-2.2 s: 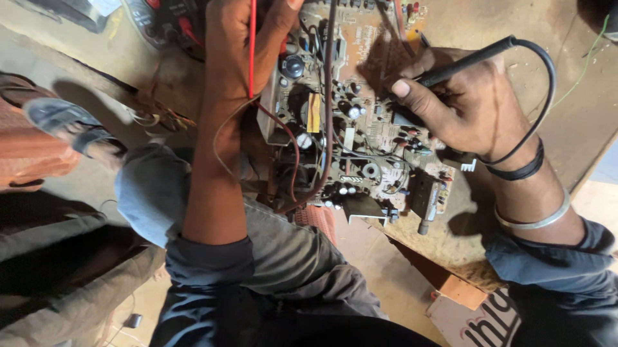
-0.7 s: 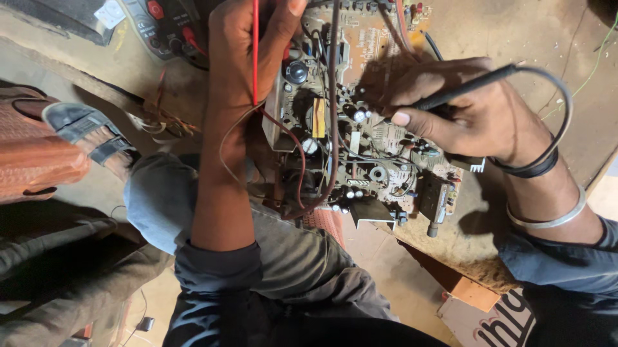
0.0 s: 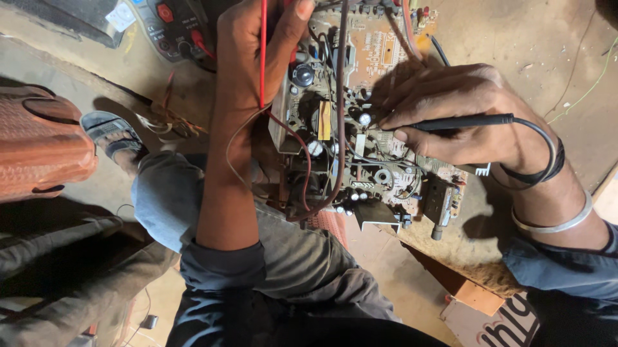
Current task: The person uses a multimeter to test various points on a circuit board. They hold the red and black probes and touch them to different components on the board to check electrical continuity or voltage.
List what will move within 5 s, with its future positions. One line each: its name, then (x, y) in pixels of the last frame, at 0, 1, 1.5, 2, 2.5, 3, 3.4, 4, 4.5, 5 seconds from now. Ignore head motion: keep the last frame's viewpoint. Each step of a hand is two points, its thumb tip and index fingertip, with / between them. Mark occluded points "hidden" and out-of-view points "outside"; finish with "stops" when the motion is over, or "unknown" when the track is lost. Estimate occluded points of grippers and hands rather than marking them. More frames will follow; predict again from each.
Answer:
black multimeter probe: (454, 122) (479, 113) (481, 118) (471, 116) (477, 114) (476, 120) (468, 119) (449, 114) (426, 102) (425, 102)
red multimeter probe: (288, 6) outside (294, 3) (288, 15) (286, 21) (292, 12) stops
left hand: (306, 2)/(293, 35) (306, 2)/(299, 22) (311, 8)/(301, 23) (309, 19)/(298, 8) (308, 16)/(303, 15) (312, 13)/(304, 30) (309, 19)/(300, 26) (310, 18)/(305, 26) (311, 20)/(302, 28) (309, 17)/(296, 24)
right hand: (403, 134)/(390, 121) (417, 134)/(399, 126) (410, 146)/(394, 130) (412, 133)/(387, 127) (415, 133)/(391, 129) (419, 136)/(395, 128) (408, 124)/(415, 101) (407, 121)/(416, 102) (408, 110)/(400, 85) (406, 112)/(398, 86)

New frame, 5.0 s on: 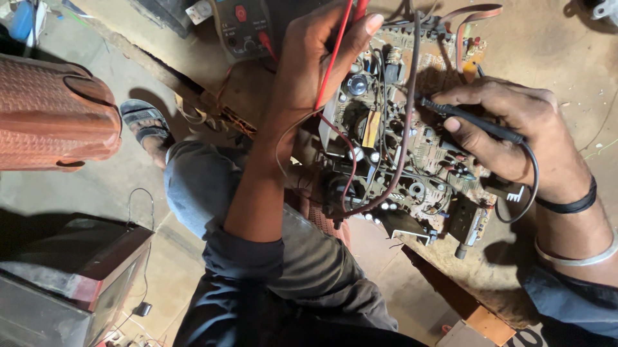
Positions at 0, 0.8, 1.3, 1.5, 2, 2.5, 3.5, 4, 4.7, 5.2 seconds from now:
black multimeter probe: (471, 119) (474, 120) (473, 121) (473, 125) (473, 126) (475, 123) (476, 119) (471, 123) (500, 93) (508, 91)
red multimeter probe: (360, 11) (361, 11) (363, 5) (360, 8) (363, 9) (364, 8) (367, 4) (366, 2) outside outside
left hand: (377, 22)/(360, 28) (378, 25)/(362, 27) (378, 23)/(369, 19) (376, 23)/(367, 22) (378, 21)/(369, 27) (378, 19)/(366, 24) (380, 15)/(363, 19) (380, 21)/outside (378, 11)/outside (389, 20)/outside
right hand: (451, 125)/(447, 100) (451, 125)/(447, 100) (452, 126)/(443, 100) (454, 131)/(444, 106) (451, 129)/(441, 108) (450, 128)/(440, 103) (450, 127)/(445, 101) (449, 128)/(442, 103) (475, 99)/(472, 83) (485, 98)/(485, 80)

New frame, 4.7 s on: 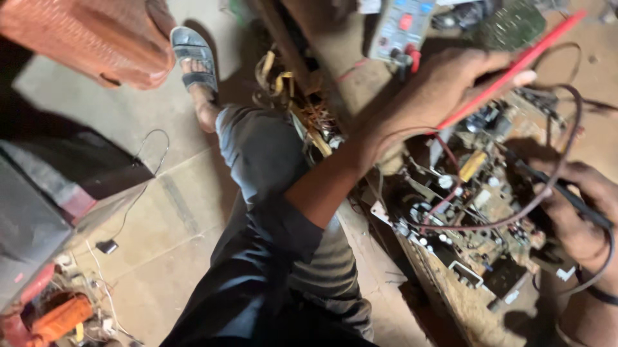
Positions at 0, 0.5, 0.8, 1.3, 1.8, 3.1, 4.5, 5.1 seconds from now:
black multimeter probe: (562, 193) (560, 193) (562, 196) (565, 195) (563, 197) (564, 204) (559, 209) (552, 204)
red multimeter probe: (526, 56) (530, 66) (529, 67) (529, 70) (530, 68) (523, 71) (518, 73) (513, 73)
left hand: (516, 83)/(526, 66) (519, 94)/(520, 75) (524, 93)/(524, 74) (527, 93)/(525, 76) (527, 93)/(521, 81) (526, 96)/(521, 77) (521, 97)/(500, 99) (523, 92)/(503, 95)
right hand: (540, 188)/(538, 174) (539, 191)/(542, 177) (538, 192)/(539, 176) (545, 196)/(545, 178) (540, 194)/(543, 179) (538, 198)/(537, 178) (539, 204)/(538, 179) (533, 199)/(532, 178)

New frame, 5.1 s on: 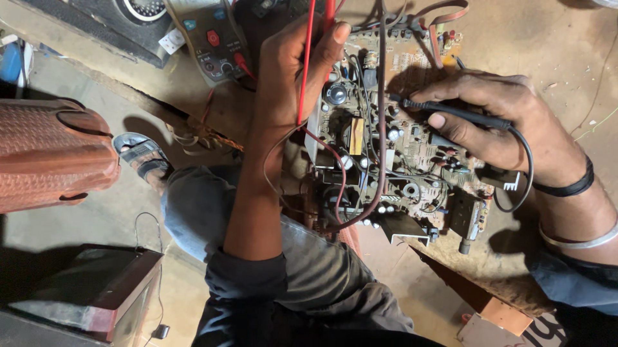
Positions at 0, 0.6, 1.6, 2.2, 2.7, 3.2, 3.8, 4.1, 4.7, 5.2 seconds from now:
left hand: (345, 32)/(343, 38) (346, 32)/(343, 41) (346, 33)/(343, 18) (351, 34)/(339, 36) (349, 30)/(344, 24) (350, 30)/(343, 30) (349, 33)/(346, 27) (351, 36)/(342, 38) (350, 39)/(341, 41) (349, 39)/(347, 23)

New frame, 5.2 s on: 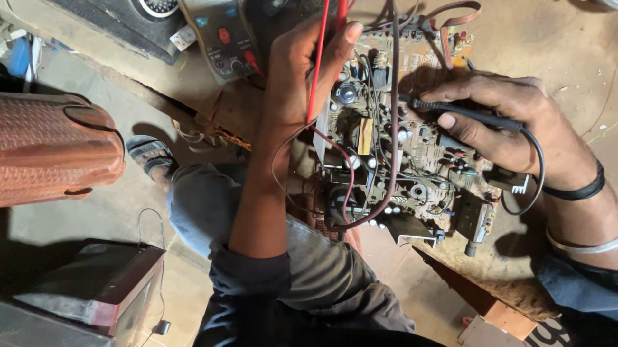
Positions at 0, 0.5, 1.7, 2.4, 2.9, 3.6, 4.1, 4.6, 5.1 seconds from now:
black multimeter probe: (467, 114) (469, 113) (466, 113) (467, 115) (471, 110) (495, 118) (496, 119) (494, 124) (480, 143)
left hand: (358, 33)/(356, 17) (360, 28)/(351, 34) (357, 29)/(347, 39) (356, 29)/(349, 36) (356, 31)/(347, 40) stops
right hand: (446, 120)/(434, 97) (447, 121)/(435, 97) (441, 122)/(433, 98) (441, 122)/(435, 99) (447, 116)/(444, 93) (470, 119)/(447, 103) (471, 121)/(446, 105) (471, 123)/(443, 110) (451, 147)/(434, 124)

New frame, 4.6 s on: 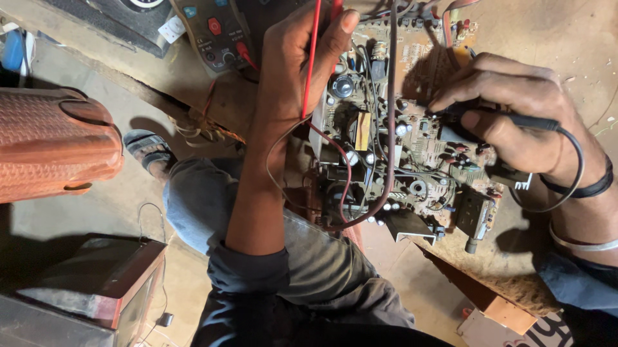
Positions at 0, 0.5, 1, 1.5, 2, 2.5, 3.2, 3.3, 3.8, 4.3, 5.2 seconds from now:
black multimeter probe: (500, 117) (485, 137) (506, 121) (508, 118) (504, 118) stops
red multimeter probe: (335, 9) (335, 7) (334, 9) (335, 7) (333, 13) (332, 17) (335, 8) (336, 7) (336, 6) outside outside
left hand: (354, 17)/(344, 32) (353, 16)/(343, 31) (352, 16)/(339, 38) (351, 14)/(341, 36) (351, 19)/(348, 18) (349, 22)/(337, 23) (351, 22)/(346, 25) (352, 22)/(346, 25) (352, 23)/(349, 22) (351, 18)/(345, 32) (350, 19)/(345, 31)
right hand: (475, 117)/(446, 102) (455, 142)/(437, 118) (463, 112)/(442, 91) (467, 110)/(443, 95) (456, 106)/(435, 91) (451, 113)/(432, 97) (453, 113)/(432, 96) stops

